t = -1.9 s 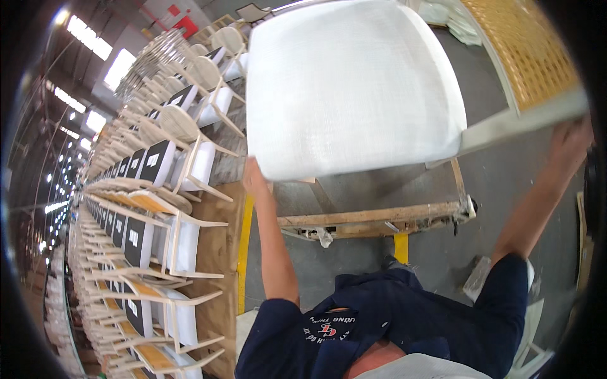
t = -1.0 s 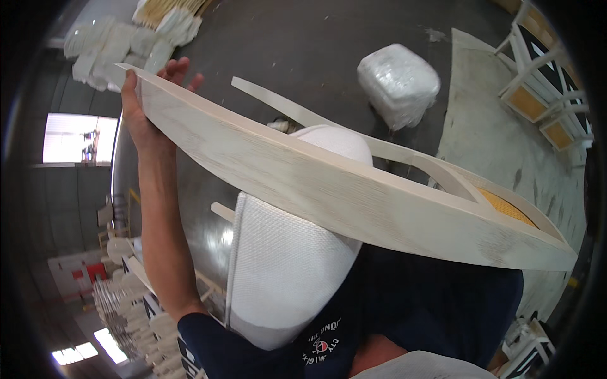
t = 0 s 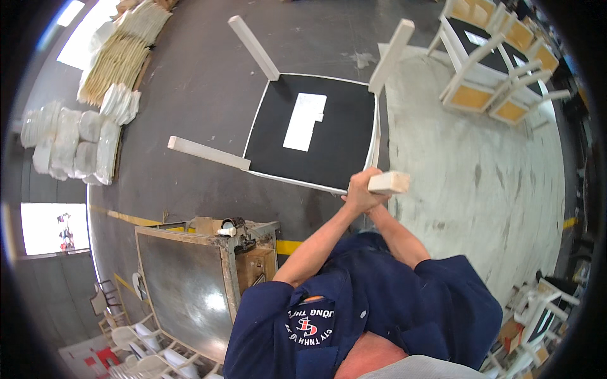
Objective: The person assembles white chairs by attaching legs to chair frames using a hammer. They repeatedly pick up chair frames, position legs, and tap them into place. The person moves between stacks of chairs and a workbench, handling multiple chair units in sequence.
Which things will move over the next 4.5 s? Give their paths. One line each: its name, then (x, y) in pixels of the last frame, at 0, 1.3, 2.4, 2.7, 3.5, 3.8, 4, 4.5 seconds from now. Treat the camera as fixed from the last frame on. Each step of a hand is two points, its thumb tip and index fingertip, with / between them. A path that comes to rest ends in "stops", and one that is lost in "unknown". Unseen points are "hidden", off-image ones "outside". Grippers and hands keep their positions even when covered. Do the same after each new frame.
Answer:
white wooden chair with cane back: (315, 133) (302, 147) (296, 139) (296, 138) (298, 116) (301, 112) (299, 111) (318, 106)
small white rolled-cloth dauber: (226, 231) (227, 227) (166, 130) (167, 123) (211, 31) (226, 10) (225, 11) (413, 23)
left hand: (387, 192)/(383, 178) (239, 235)/(234, 229) (167, 137)/(160, 140) (171, 135)/(164, 140) (225, 11)/(218, 13) (233, 8)/(224, 8) (233, 10)/(226, 10) (404, 10)/(398, 5)
right hand: (365, 173)/(355, 169) (449, 168)/(442, 162) (445, 183)/(436, 167) (445, 183)/(436, 168) (391, 204)/(402, 191) (393, 210)/(402, 197) (391, 208)/(400, 195) (382, 201)/(394, 191)

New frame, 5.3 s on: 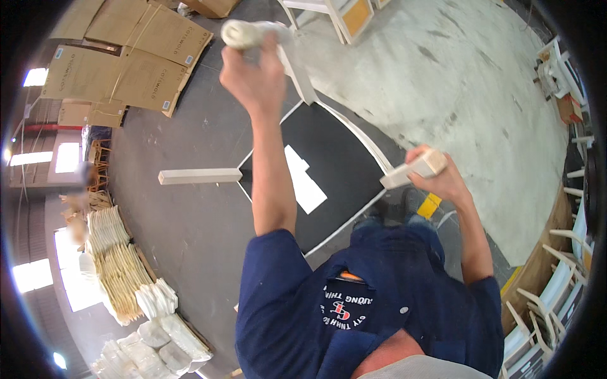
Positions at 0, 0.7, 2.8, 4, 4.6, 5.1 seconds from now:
white wooden chair with cane back: (318, 175) (344, 206) (349, 148) (329, 214) (327, 206) (336, 194)
small white rolled-cloth dauber: (246, 35) (404, 132) (335, 307) stops
steel hammer: hidden hidden hidden (407, 178) (385, 168) (381, 157)
left hand: (275, 36)/(259, 37) (402, 144)/(398, 144) (391, 311)/(394, 308) (403, 213)/(399, 187) (390, 202)/(382, 168) (399, 202)/(388, 155)
right hand: (414, 176)/(413, 164) (396, 170)/(396, 156) (449, 59)/(433, 42) (418, 170)/(412, 143) (419, 169)/(413, 142) (419, 175)/(412, 148)

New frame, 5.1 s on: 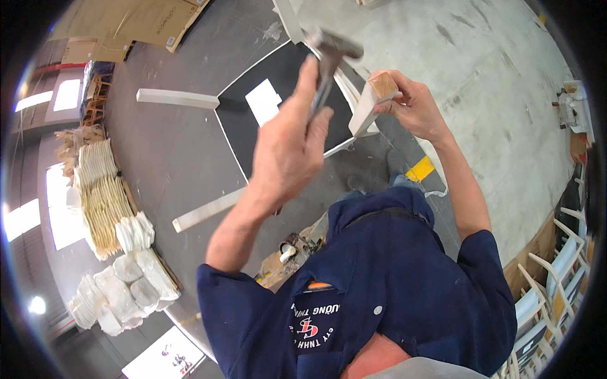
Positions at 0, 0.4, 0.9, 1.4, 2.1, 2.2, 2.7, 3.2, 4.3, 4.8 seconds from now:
white wooden chair with cane back: (275, 109) (285, 107) (303, 124) (289, 119) (287, 119) (295, 118) (289, 102) (285, 137) (285, 130) (281, 115)
steel hammer: (325, 76) (338, 88) (371, 37) (360, 61) (349, 79) (346, 36) (385, 80) (341, 228) (339, 277) hidden
left hand: (327, 116)/(315, 60) (334, 104)/(337, 54) (349, 78)/(387, 26) (354, 93)/(401, 40) (342, 94)/(378, 52) (361, 74)/(399, 27) (365, 114)/(404, 54) (355, 245)/(349, 244) (368, 236)/(364, 231) (371, 130)/(352, 101)
right hand: (373, 108)/(370, 79) (371, 111)/(367, 82) (367, 116)/(365, 84) (367, 112)/(363, 83) (368, 119)/(366, 88) (368, 119)/(366, 86) (371, 115)/(369, 89) (387, 81)/(386, 60) (421, 113)/(410, 99) (465, 201)/(464, 200)

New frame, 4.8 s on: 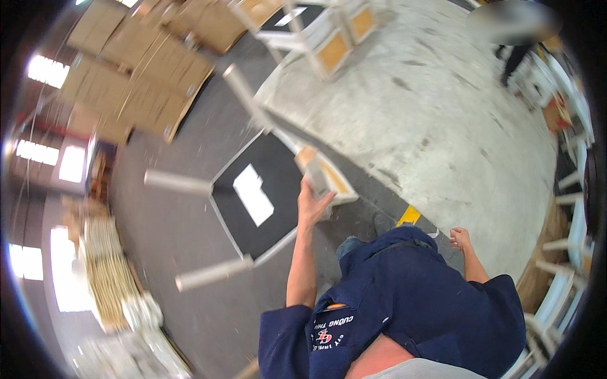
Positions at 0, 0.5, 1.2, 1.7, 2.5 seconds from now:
white wooden chair with cane back: (266, 194) (277, 178) (354, 63) (444, 25) outside
left hand: (333, 193)/(315, 173) (305, 124)/(301, 122) outside outside outside
right hand: (450, 232)/(450, 232) (425, 193)/(422, 196) (440, 89)/(434, 92) (483, 86)/(475, 84) (472, 35)/(466, 35)

